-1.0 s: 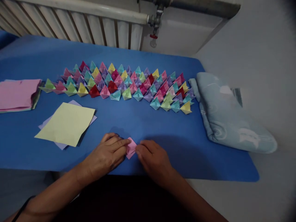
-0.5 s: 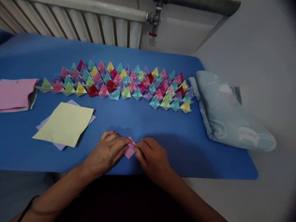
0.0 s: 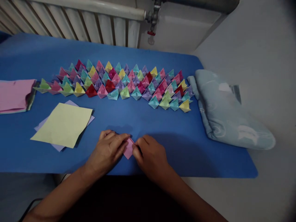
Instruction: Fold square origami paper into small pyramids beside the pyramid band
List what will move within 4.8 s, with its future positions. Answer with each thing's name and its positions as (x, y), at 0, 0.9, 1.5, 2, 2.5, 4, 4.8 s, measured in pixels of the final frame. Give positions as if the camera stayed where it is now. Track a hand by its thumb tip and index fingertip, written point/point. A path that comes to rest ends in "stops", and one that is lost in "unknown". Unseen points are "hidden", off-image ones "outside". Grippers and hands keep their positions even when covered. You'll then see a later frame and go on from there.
small folded pink origami paper: (129, 149) (129, 149) (128, 149) (126, 149) (126, 148) (128, 149) (133, 155)
left hand: (126, 142)/(130, 136) (126, 142)/(130, 140) (124, 142)/(129, 140) (112, 138)/(113, 137) (119, 143)/(118, 149) (124, 140)/(129, 141) (125, 149)/(124, 149)
right hand: (136, 143)/(137, 149) (135, 144)/(136, 146) (137, 145)/(133, 148) (131, 144)/(129, 147) (129, 144)/(130, 147) (143, 144)/(145, 142) (137, 153)/(132, 154)

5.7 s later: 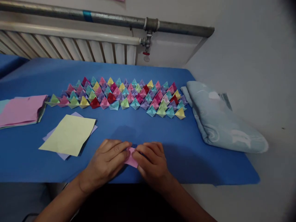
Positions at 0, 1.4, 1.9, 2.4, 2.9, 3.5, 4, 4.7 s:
left hand: (125, 155)/(129, 154) (122, 161)/(130, 155) (125, 165)/(132, 156) (125, 163)/(132, 156) (126, 162)/(133, 154) (126, 161)/(132, 155) (129, 155)/(132, 152) (129, 150)/(130, 148)
right hand: (139, 154)/(132, 157) (141, 160)/(133, 155) (136, 160)/(130, 156) (135, 162)/(131, 157) (135, 159)/(132, 158) (137, 158)/(134, 158) (136, 152)/(134, 155) (136, 150)/(136, 154)

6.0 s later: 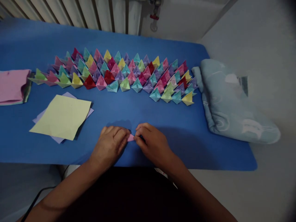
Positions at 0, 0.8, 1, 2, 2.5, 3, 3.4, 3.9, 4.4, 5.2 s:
small folded pink origami paper: (131, 138) (125, 138) (124, 139) (126, 137) (127, 137) (128, 137) (127, 137) (130, 137) (130, 135) (131, 126)
left hand: (128, 136)/(129, 135) (123, 132)/(124, 128) (117, 134)/(118, 134) (122, 138)/(118, 138) (121, 138)/(119, 138) (121, 145)/(129, 139) (112, 152)/(124, 142) (127, 144)/(131, 138) (126, 138)/(131, 135) (129, 128)/(131, 124)
right hand: (137, 135)/(136, 138) (131, 136)/(129, 137) (131, 136)/(128, 137) (129, 138)/(129, 138) (134, 137)/(133, 134) (137, 136)/(136, 135) (137, 136)/(136, 135) (137, 136)/(136, 135) (142, 131)/(145, 132) (132, 130)/(129, 128)

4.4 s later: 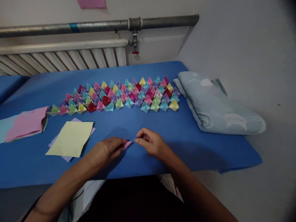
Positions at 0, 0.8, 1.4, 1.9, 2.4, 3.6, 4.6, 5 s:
small folded pink origami paper: (127, 145) (125, 137) (124, 138) (122, 141) (123, 143) (125, 146) (122, 142) (123, 141)
left hand: (123, 148)/(128, 146) (124, 138)/(125, 135) (123, 137)/(121, 134) (123, 145)/(119, 133) (123, 148)/(124, 144) (120, 151)/(125, 148) (120, 148)/(125, 145) (121, 147)/(126, 145)
right hand: (135, 139)/(138, 140) (127, 140)/(125, 138) (131, 140)/(122, 139) (128, 142)/(126, 140) (126, 146)/(126, 146) (131, 148)/(127, 142) (127, 146)/(128, 141) (129, 144)/(128, 141)

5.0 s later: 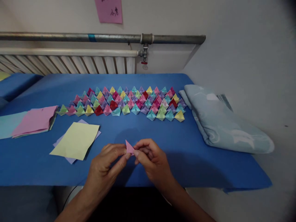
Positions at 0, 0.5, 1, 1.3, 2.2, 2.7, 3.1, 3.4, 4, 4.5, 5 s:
small folded pink origami paper: (130, 148) (129, 148) (128, 149) (128, 149) (128, 153) (129, 157) (128, 158) (130, 159) (129, 159) (127, 155) (131, 158)
left hand: (128, 154)/(134, 153) (128, 153)/(132, 154) (127, 150)/(129, 151) (127, 152)/(129, 149) (129, 152)/(126, 152) (133, 160)/(125, 167) (132, 161)/(126, 167) (133, 161)/(128, 169) (130, 158)/(125, 165) (129, 154)/(126, 159) (125, 154)/(127, 153)
right hand: (136, 151)/(136, 149) (136, 152)/(135, 149) (130, 156)/(129, 149) (131, 153)/(129, 149) (130, 155)/(133, 160) (130, 159)/(136, 162) (130, 156)/(133, 160) (131, 154)/(133, 160) (130, 159)/(133, 166) (131, 159)/(136, 163) (136, 158)/(137, 165)

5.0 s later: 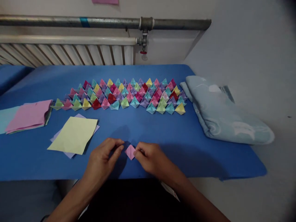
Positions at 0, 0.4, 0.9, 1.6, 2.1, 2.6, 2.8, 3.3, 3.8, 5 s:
small folded pink origami paper: (131, 152) (133, 152) (132, 152) (132, 151) (132, 151) (133, 152) (133, 152) (132, 152) (133, 153) (131, 159)
left hand: (125, 148)/(127, 147) (127, 154)/(132, 151) (129, 156)/(133, 153) (126, 154)/(130, 151) (128, 151)/(129, 150) (129, 147)/(126, 152) (129, 147)/(125, 152) (127, 148)/(121, 151) (126, 149)/(120, 148) (127, 156)/(129, 157)
right hand: (136, 151)/(138, 158) (139, 153)/(134, 153) (136, 156)/(132, 155) (137, 153)/(135, 155) (138, 149)/(135, 153) (137, 147)/(136, 152) (137, 147)/(138, 150) (135, 148)/(137, 149) (136, 148)/(139, 149) (138, 156)/(135, 158)

